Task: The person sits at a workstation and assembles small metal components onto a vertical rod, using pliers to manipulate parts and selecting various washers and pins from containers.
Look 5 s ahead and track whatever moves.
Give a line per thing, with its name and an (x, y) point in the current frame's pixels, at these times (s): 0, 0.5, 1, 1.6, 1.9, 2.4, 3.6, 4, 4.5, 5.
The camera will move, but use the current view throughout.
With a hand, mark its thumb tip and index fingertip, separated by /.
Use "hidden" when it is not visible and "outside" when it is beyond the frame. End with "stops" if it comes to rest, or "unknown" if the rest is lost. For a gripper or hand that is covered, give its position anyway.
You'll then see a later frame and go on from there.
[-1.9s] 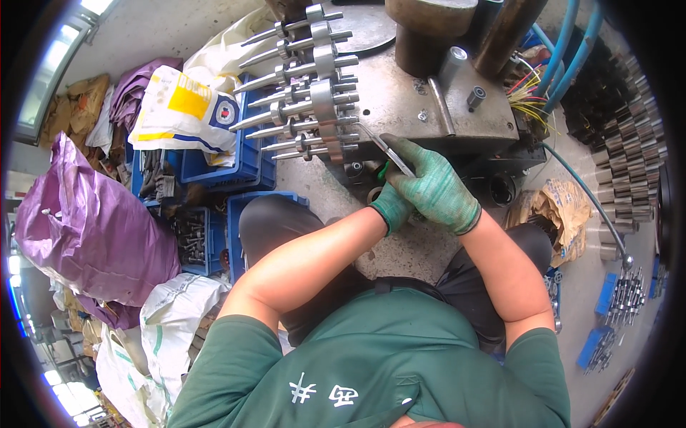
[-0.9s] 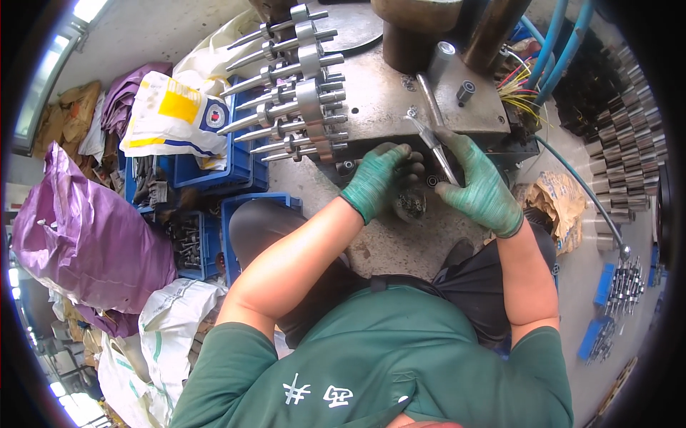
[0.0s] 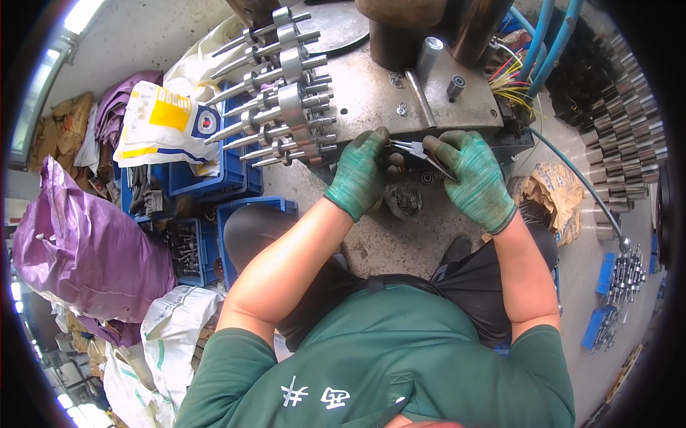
silver snap ring pliers: (419, 151) (417, 130) (370, 94) (365, 94) (357, 98) (427, 115) (411, 138) (387, 120) (359, 115) (352, 117)
left hand: (380, 131)/(387, 135) (381, 140)/(389, 135) (413, 172)/(423, 160) (413, 162)/(425, 159) (411, 163)/(416, 161) (392, 139)/(394, 138) (376, 130)/(380, 129) (409, 183)/(414, 171) (410, 170)/(415, 168) (409, 163)/(412, 166)
right hand: (453, 168)/(431, 140) (439, 159)/(422, 123) (387, 132)/(368, 93) (380, 125)/(362, 89) (382, 131)/(349, 110) (430, 157)/(426, 104) (442, 162)/(425, 129) (397, 150)/(387, 117) (373, 142)/(359, 111) (368, 145)/(355, 105)

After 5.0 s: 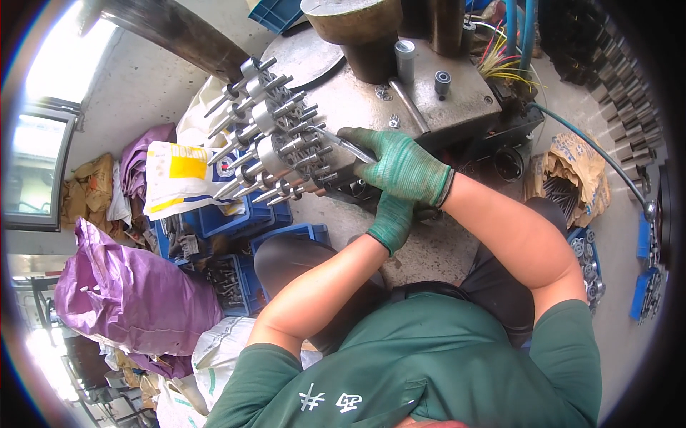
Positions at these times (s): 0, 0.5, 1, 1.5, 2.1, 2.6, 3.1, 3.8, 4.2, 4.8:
silver snap ring pliers: (343, 143) (339, 146) (347, 147) (423, 152) (421, 167) (420, 166) (371, 151) (351, 152) stops
left hand: (415, 172)/(420, 173) (408, 176)/(412, 171) (390, 166)/(407, 158) (386, 163)/(388, 152) (386, 161)/(386, 151) (383, 159)/(384, 150) (441, 226)/(442, 213) (436, 235)/(438, 220) (435, 235)/(433, 223) (435, 230)/(438, 207)
right hand: (363, 167)/(344, 131) (356, 172)/(341, 134) (349, 184)/(347, 137) (460, 175)/(432, 133) (454, 182)/(428, 152) (456, 177)/(428, 151) (385, 180)/(374, 152) (368, 180)/(355, 153) (361, 182)/(348, 151) (352, 186)/(343, 175)

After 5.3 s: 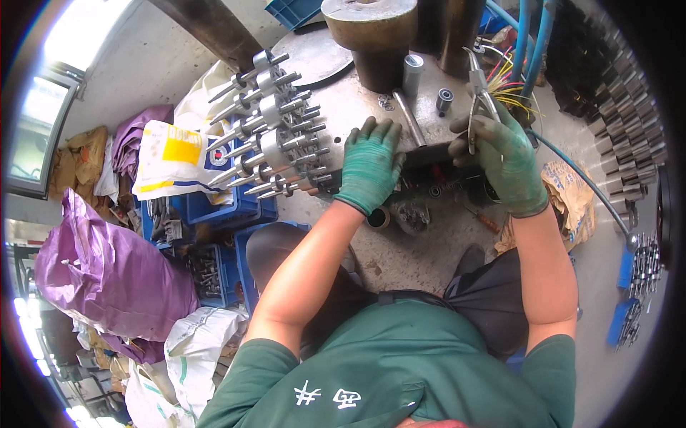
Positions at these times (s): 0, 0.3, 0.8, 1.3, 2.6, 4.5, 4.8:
silver snap ring pliers: (479, 86) (485, 97) (468, 128) (424, 172) (440, 145) (409, 162) (382, 158)
small bunch of metal snap rings: (398, 142) (401, 149) (406, 159) hidden hidden hidden hidden
left hand: (398, 156)/(399, 124) (395, 162)/(405, 149) (397, 155)/(401, 145) (404, 170)/(416, 163) (413, 168)/(418, 172) (371, 150)/(377, 152) (412, 205)/(412, 193)
right hand: (481, 116)/(464, 101) (487, 126)/(470, 107) (460, 160)/(451, 132) (431, 184)/(428, 163) (428, 180)/(427, 156) (442, 184)/(417, 151) (392, 185)/(383, 163)

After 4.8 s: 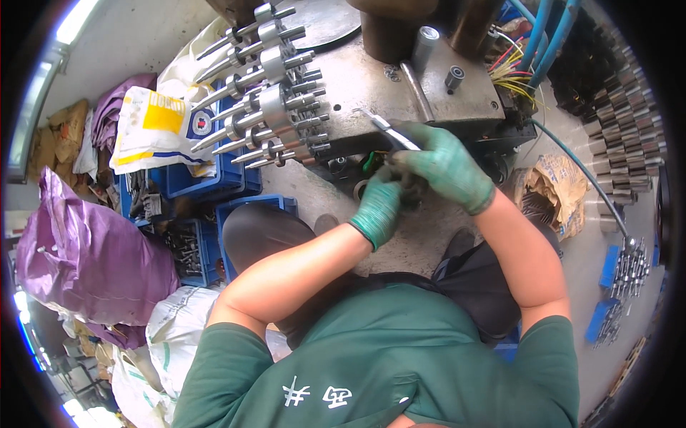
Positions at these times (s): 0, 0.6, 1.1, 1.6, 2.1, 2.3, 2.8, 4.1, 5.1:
silver snap ring pliers: (388, 129) (356, 131) (351, 132) (347, 134) (350, 141) (346, 133) (351, 156) (445, 136) (450, 134)
left hand: (413, 182)/(412, 170) (421, 187)/(424, 186) (425, 190)/(426, 189) (418, 178)/(424, 176) (418, 183)/(420, 184) (420, 189)/(420, 182) (413, 175)/(421, 172) (412, 152)/(424, 152) (413, 157)/(424, 152)
right hand: (399, 159)/(387, 135) (364, 157)/(360, 133) (362, 159)/(355, 132) (358, 161)/(354, 128) (349, 159)/(342, 159) (349, 157)/(354, 143) (347, 146)/(343, 157) (432, 163)/(434, 148) (433, 164)/(431, 145)

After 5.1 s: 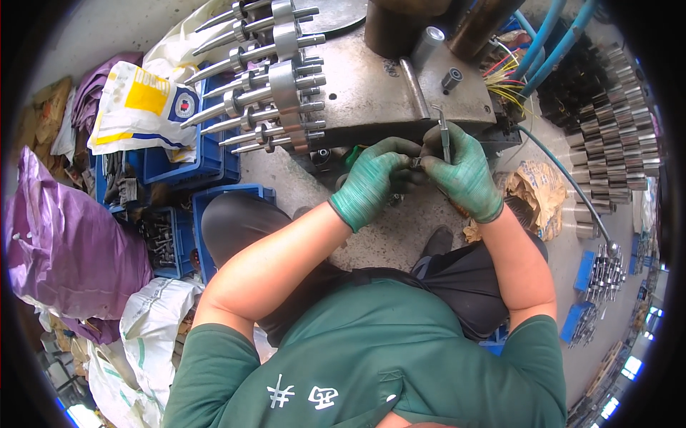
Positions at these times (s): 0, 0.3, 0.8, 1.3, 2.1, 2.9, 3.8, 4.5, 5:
silver snap ring pliers: (445, 133) (452, 131) (442, 125) (411, 135) (414, 88) (353, 47) (349, 46) (344, 52) (440, 75)
left hand: (406, 152)/(417, 148) (413, 153)/(420, 146) (404, 137)/(407, 137) (370, 120)/(375, 118) (388, 145)/(390, 128) (401, 184)/(407, 167) (399, 169)/(406, 163) (400, 168)/(405, 162) (393, 137)/(397, 136)
right hand: (426, 160)/(425, 142) (429, 157)/(427, 140) (424, 154)/(422, 124) (443, 162)/(425, 126) (433, 123)/(417, 82) (369, 79)/(347, 46) (359, 75)/(344, 44) (351, 88)/(339, 49) (427, 111)/(418, 84)

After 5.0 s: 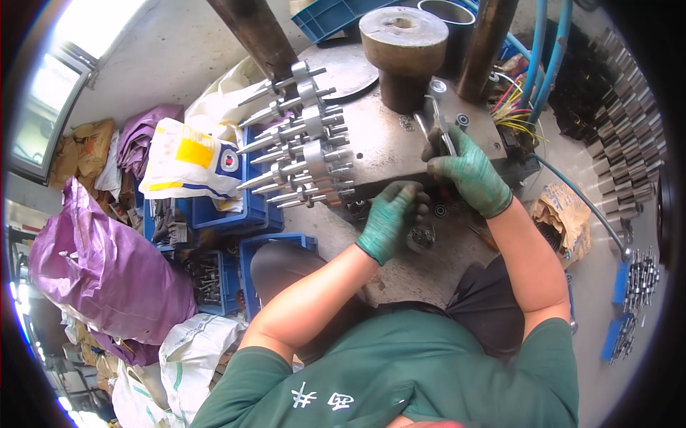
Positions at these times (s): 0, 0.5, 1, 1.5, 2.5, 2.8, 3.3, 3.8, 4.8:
silver snap ring pliers: (442, 128) (435, 175) (439, 164) (439, 169) (448, 165) (444, 163) (425, 180) (421, 182) (368, 136)
left hand: (413, 186)/(418, 184) (416, 193)/(421, 188) (413, 189)/(425, 187) (425, 199)/(425, 188) (423, 191)/(427, 188) (416, 185)/(419, 180) (391, 172)/(391, 170) (391, 175)/(391, 174) (422, 215)/(430, 210)
right hand: (434, 163)/(426, 138) (434, 197)/(433, 178) (435, 194)/(432, 178) (436, 204)/(432, 181) (433, 193)/(433, 177) (437, 196)/(431, 161) (456, 199)/(435, 169) (455, 199)/(431, 170) (375, 158)/(366, 131)

